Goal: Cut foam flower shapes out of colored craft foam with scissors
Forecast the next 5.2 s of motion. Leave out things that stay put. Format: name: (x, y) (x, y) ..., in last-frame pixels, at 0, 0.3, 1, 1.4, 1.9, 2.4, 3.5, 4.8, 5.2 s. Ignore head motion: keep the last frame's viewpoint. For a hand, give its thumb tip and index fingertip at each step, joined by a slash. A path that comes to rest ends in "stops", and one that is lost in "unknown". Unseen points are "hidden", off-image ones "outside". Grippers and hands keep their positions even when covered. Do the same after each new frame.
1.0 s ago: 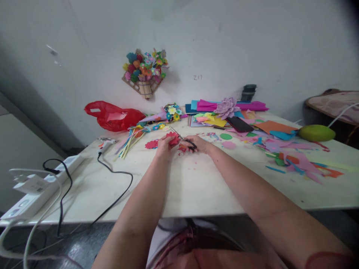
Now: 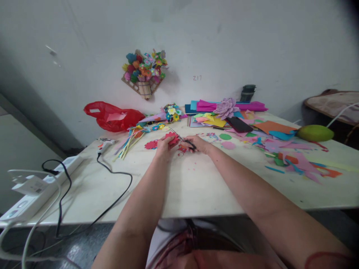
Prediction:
black-handled scissors: (184, 140) (185, 140) (186, 138) stops
right hand: (181, 144)/(185, 146) (181, 144)/(184, 146) (183, 140)/(186, 144) (183, 143)/(184, 142) (184, 141)/(186, 144) stops

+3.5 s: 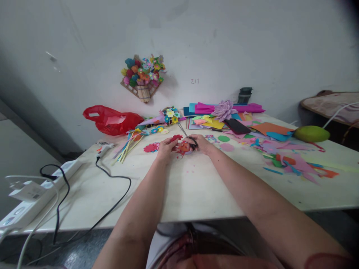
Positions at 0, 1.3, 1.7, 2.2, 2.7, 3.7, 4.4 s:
left hand: (180, 140)/(179, 140) (176, 137)/(173, 135) (176, 137)/(172, 138) (174, 137)/(172, 140) (182, 142)/(177, 145) (182, 140)/(181, 143) (176, 138)/(176, 140)

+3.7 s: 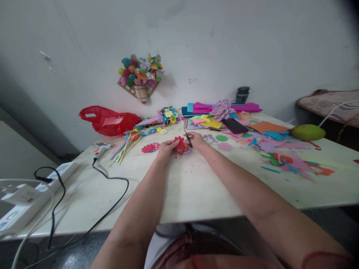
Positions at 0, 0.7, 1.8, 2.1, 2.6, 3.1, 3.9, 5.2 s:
black-handled scissors: (187, 134) (185, 139) (182, 141) (182, 141) stops
red foam flower: (179, 143) (172, 140) (170, 139) (170, 140) (170, 139) (170, 139) (171, 140) (167, 139)
left hand: (180, 140)/(179, 143) (174, 138)/(174, 140) (172, 138)/(171, 139) (172, 138)/(171, 139) (172, 138)/(171, 138) (172, 138)/(171, 138) (173, 138)/(171, 138) (169, 137)/(168, 138)
right hand: (184, 142)/(183, 136) (180, 141)/(184, 145) (178, 143)/(182, 147) (177, 142)/(181, 146) (177, 142)/(180, 147) (177, 142)/(179, 147) (177, 141)/(180, 147) (175, 145)/(180, 149)

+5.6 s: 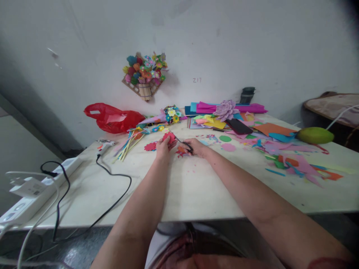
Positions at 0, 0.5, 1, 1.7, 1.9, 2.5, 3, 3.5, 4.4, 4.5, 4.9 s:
black-handled scissors: (182, 142) (185, 140) (185, 140) (184, 140) (184, 140) (184, 139) (184, 139) (184, 139) (185, 138) (186, 138) (188, 136)
red foam flower: (169, 138) (172, 139) (172, 139) (174, 138) (174, 138) (177, 139) (177, 139) (177, 139) (177, 141) (178, 140) (181, 143)
left hand: (171, 135)/(171, 136) (175, 135)/(173, 138) (175, 136)/(174, 137) (175, 136)/(174, 136) (177, 136)/(175, 137) (176, 138)/(173, 140) (177, 138)/(174, 140) (176, 138)/(174, 140) (178, 140)/(174, 141) (178, 140)/(175, 140) (182, 142)/(179, 143)
right hand: (179, 145)/(183, 148) (181, 141)/(184, 145) (181, 141)/(184, 146) (179, 141)/(183, 147) (180, 141)/(183, 147) (180, 141)/(184, 147) (180, 140)/(184, 146) (180, 140)/(184, 145) (182, 141)/(185, 143) (182, 143)/(184, 143) (182, 142)/(184, 137)

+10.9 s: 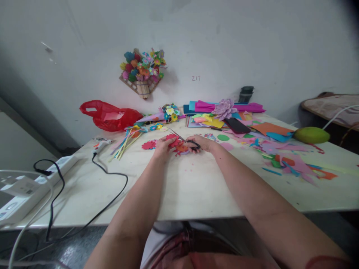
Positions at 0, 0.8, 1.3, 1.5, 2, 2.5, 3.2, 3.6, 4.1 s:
black-handled scissors: (185, 141) (185, 141) (186, 141) (186, 141) (187, 139) (187, 139) (187, 139) (188, 135) (187, 134)
red foam flower: (172, 141) (172, 141) (172, 140) (171, 139) (170, 138) (173, 140) (174, 141) (177, 143) (179, 144)
right hand: (183, 147)/(188, 148) (184, 146)/(189, 147) (184, 146)/(188, 147) (184, 146)/(187, 147) (185, 142)/(189, 145) (184, 143)/(189, 146) (184, 144)/(189, 146) (185, 141)/(185, 140) (184, 141)/(183, 135)

